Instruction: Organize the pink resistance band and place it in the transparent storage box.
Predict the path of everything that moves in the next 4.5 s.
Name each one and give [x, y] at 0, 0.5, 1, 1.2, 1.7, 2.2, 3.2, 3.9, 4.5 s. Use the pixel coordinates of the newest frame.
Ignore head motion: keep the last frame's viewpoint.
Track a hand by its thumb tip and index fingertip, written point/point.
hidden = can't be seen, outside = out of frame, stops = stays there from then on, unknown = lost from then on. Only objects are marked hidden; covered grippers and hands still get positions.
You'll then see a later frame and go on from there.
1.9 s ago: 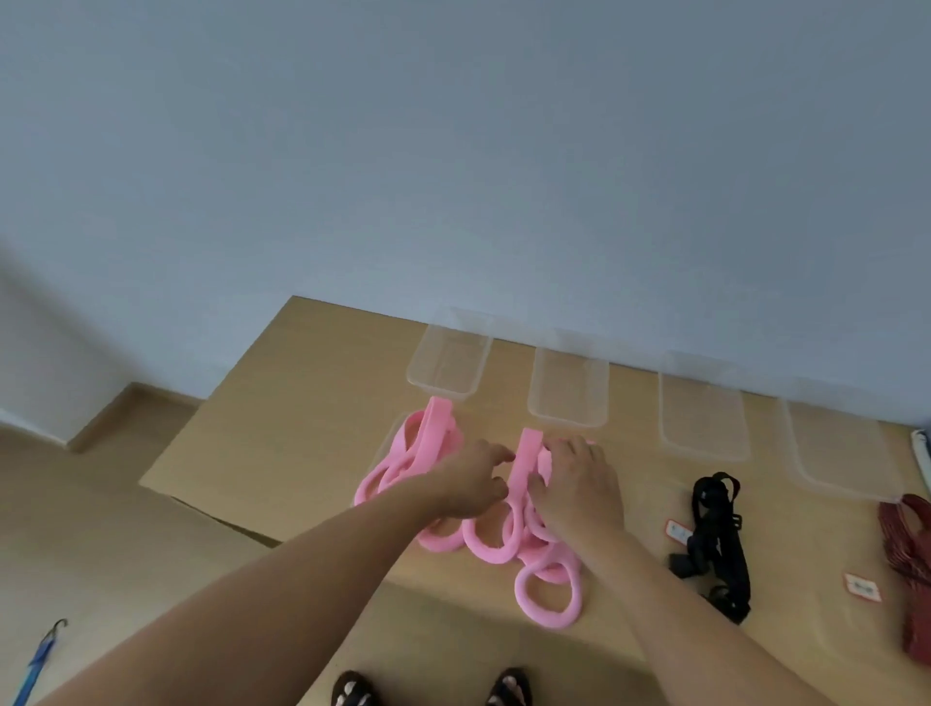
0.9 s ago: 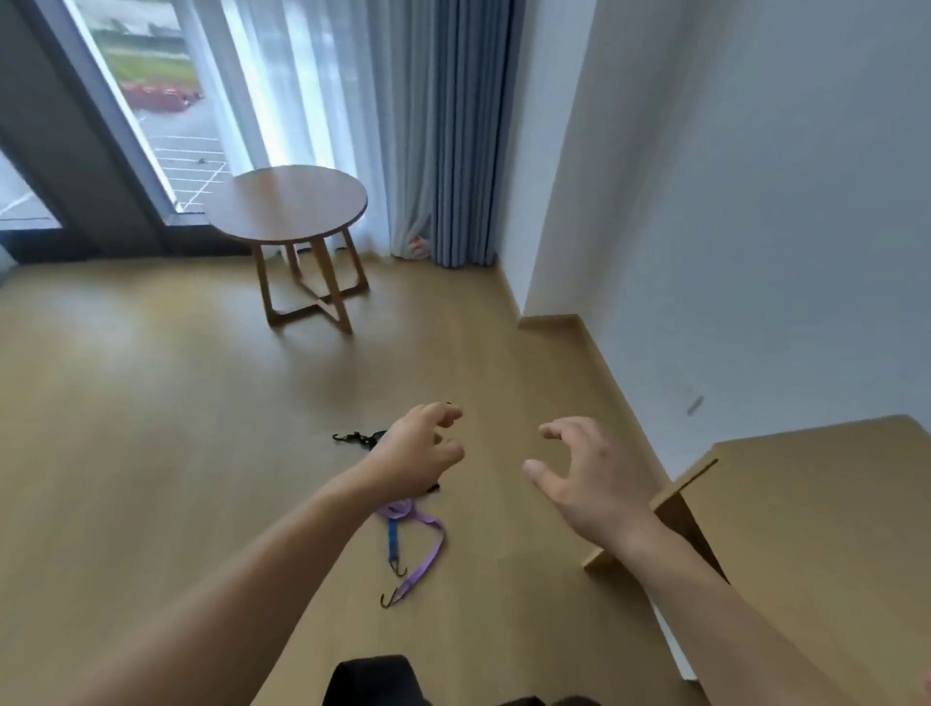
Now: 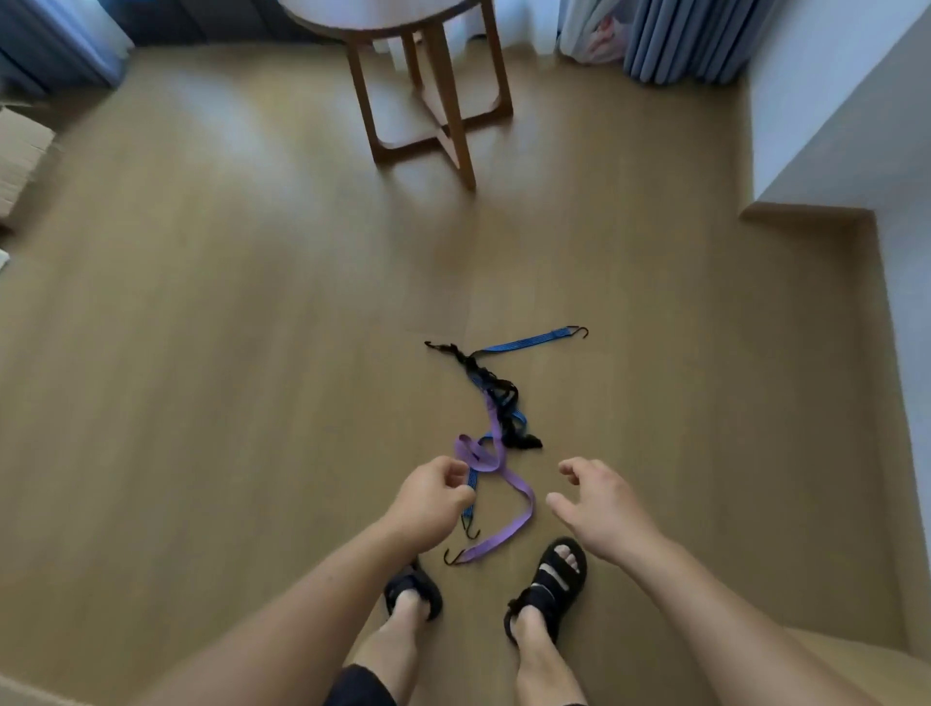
purple striped bungee strap: [492, 463] [487, 454] [456, 440] [451, 417] [446, 448] [420, 427] [370, 176] [487, 217] hidden
blue striped bungee strap: [492, 381] [492, 381] [492, 381] [492, 381] [529, 418] [535, 421] [545, 393] [694, 248] [809, 319]
black bungee strap: [498, 393] [498, 393] [498, 393] [498, 393] [498, 393] [460, 437] [512, 384] [702, 397] [715, 606]
left hand: [465, 487]/[464, 465] [451, 449]/[451, 441] [456, 467]/[459, 408] [454, 424]/[455, 413] [445, 450]/[443, 443] [419, 407]/[417, 408] [389, 133]/[358, 111] [558, 223]/[574, 198] unknown
right hand: [549, 491]/[556, 463] [485, 461]/[497, 458] [452, 433]/[456, 438] [451, 403]/[454, 415] [503, 424]/[514, 410] [484, 411]/[486, 418] [511, 347]/[554, 342] [817, 237]/outside unknown

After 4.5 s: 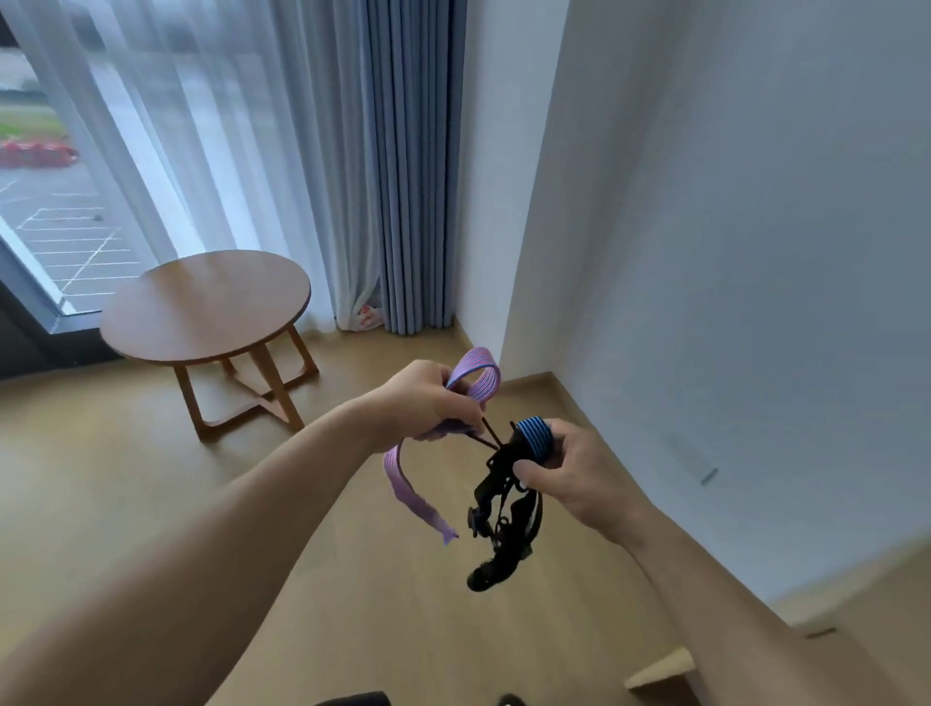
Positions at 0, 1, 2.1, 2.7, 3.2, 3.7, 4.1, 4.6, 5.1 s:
purple striped bungee strap: [454, 410] [627, 490] hidden hidden hidden hidden hidden hidden hidden
blue striped bungee strap: [534, 440] [787, 693] hidden hidden hidden hidden hidden hidden hidden
black bungee strap: [506, 517] outside hidden hidden hidden hidden hidden hidden hidden
left hand: [481, 427]/[471, 422] [690, 452]/[681, 463] unknown
right hand: [515, 470]/[514, 450] [877, 688]/[881, 698] unknown

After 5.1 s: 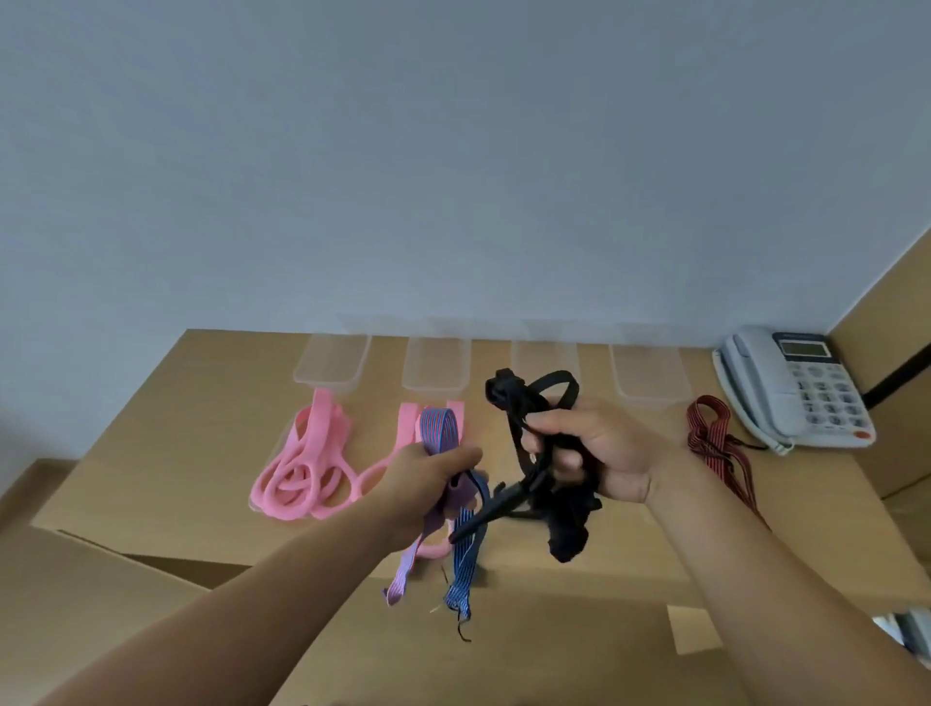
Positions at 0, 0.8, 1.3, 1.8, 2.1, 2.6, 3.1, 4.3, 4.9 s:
purple striped bungee strap: [441, 488] [459, 504] [436, 445] [271, 492] [284, 540] [526, 532] [807, 520] [712, 472] [736, 442]
blue striped bungee strap: [468, 546] [488, 550] [493, 506] [435, 492] [462, 559] [673, 667] outside [797, 476] [777, 460]
left hand: [479, 455]/[466, 475] [492, 478]/[482, 489] [478, 411]/[482, 430] [297, 438]/[267, 455] [327, 521]/[316, 540] [574, 544]/[546, 548] [846, 474]/[814, 489] [752, 450]/[736, 451] [755, 434]/[752, 436]
right hand: [523, 424]/[533, 439] [553, 424]/[575, 452] [466, 529]/[472, 494] [503, 509]/[508, 469] [534, 549]/[557, 515] [619, 518]/[640, 539] [820, 385]/[850, 413] [777, 449]/[771, 452] [757, 406]/[747, 409]

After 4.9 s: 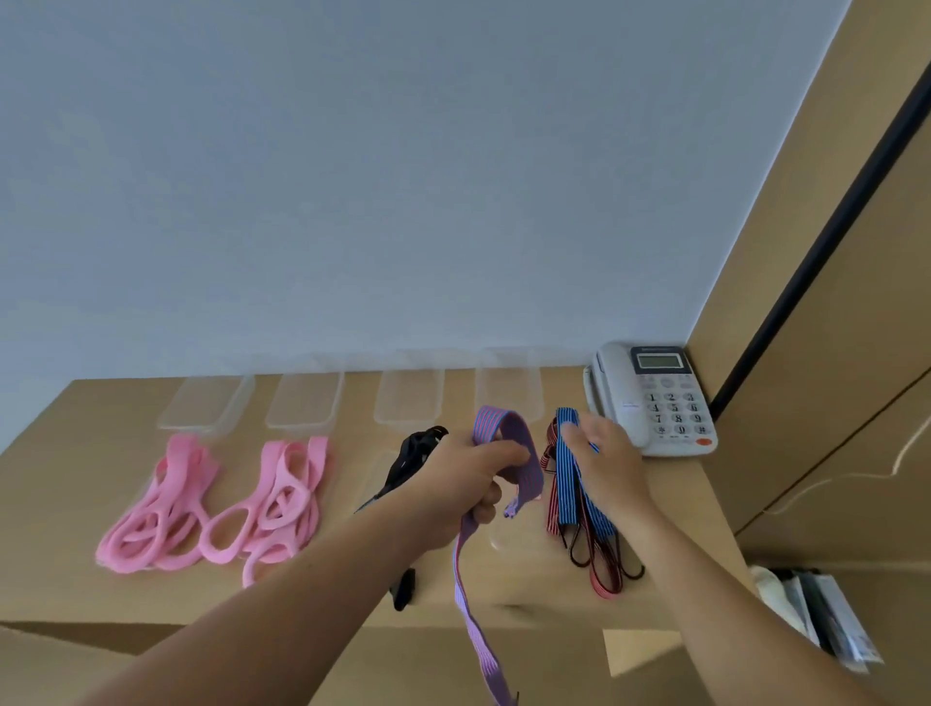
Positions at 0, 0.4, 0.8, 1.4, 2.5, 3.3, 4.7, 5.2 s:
purple striped bungee strap: [498, 466] [452, 433] [433, 500] [413, 620] [406, 531] [438, 592] [473, 522] [558, 481]
blue striped bungee strap: [577, 477] [551, 539] stops
left hand: [519, 456]/[507, 459] [446, 500]/[449, 466] [311, 680]/[317, 672] [286, 578]/[280, 625] [319, 429]/[353, 459] [338, 565]/[382, 446] [478, 488]/[501, 494] [551, 455]/[557, 476]
right hand: [562, 425]/[566, 428] [505, 443]/[489, 443] [518, 429]/[493, 426] outside/[291, 677] outside/[335, 615] [382, 553]/[359, 583] [447, 510]/[443, 517] [563, 458]/[560, 471]

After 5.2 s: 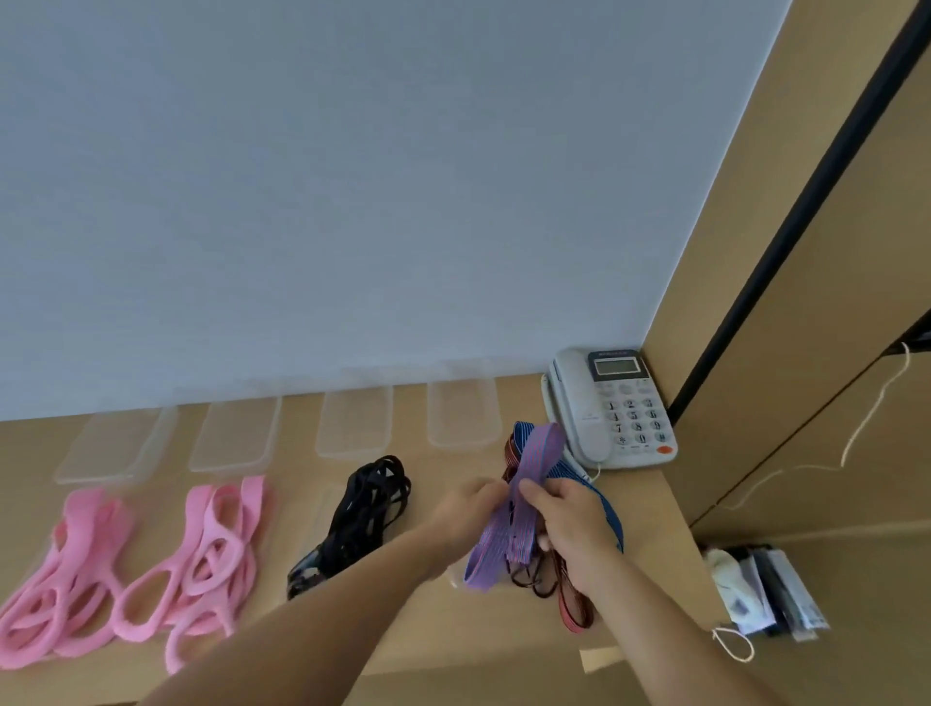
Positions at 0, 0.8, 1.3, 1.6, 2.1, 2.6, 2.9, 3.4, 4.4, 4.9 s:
pink resistance band: [67, 575] [67, 575] [67, 575] [67, 575] [46, 567] outside outside outside outside outside
left hand: [509, 488]/[517, 509] [385, 478]/[388, 434] outside outside outside/[8, 535] outside outside outside outside outside
right hand: [523, 487]/[520, 501] [447, 465]/[456, 445] [34, 586]/[65, 544] outside [17, 601]/[40, 589] outside outside outside outside outside

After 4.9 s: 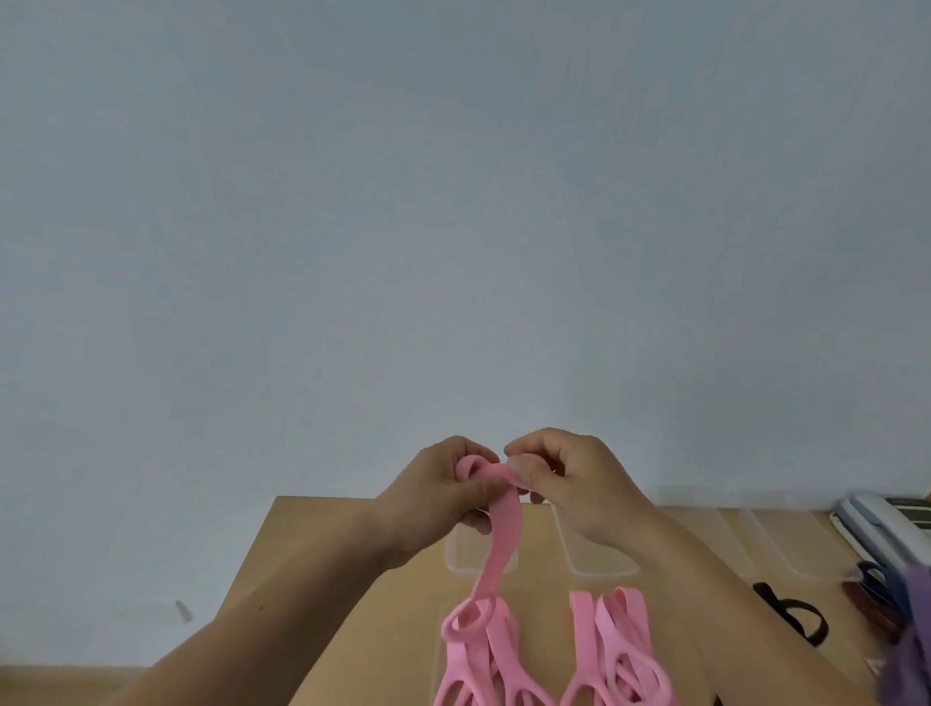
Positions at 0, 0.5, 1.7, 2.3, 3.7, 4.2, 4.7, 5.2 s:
pink resistance band: [503, 521] [498, 535] [501, 532] [499, 539] [486, 546] [479, 524] [490, 528] [479, 526]
left hand: [507, 473]/[495, 471] [505, 488]/[495, 484] [505, 494]/[494, 477] [512, 497]/[505, 490] [487, 490]/[475, 478] [494, 492]/[482, 481] [482, 488]/[478, 481] [497, 501]/[479, 459]
right hand: [509, 462]/[504, 451] [502, 482]/[496, 473] [505, 479]/[505, 469] [508, 504]/[506, 485] [488, 501]/[487, 478] [478, 478]/[474, 473] [473, 486]/[476, 463] [486, 469]/[485, 482]

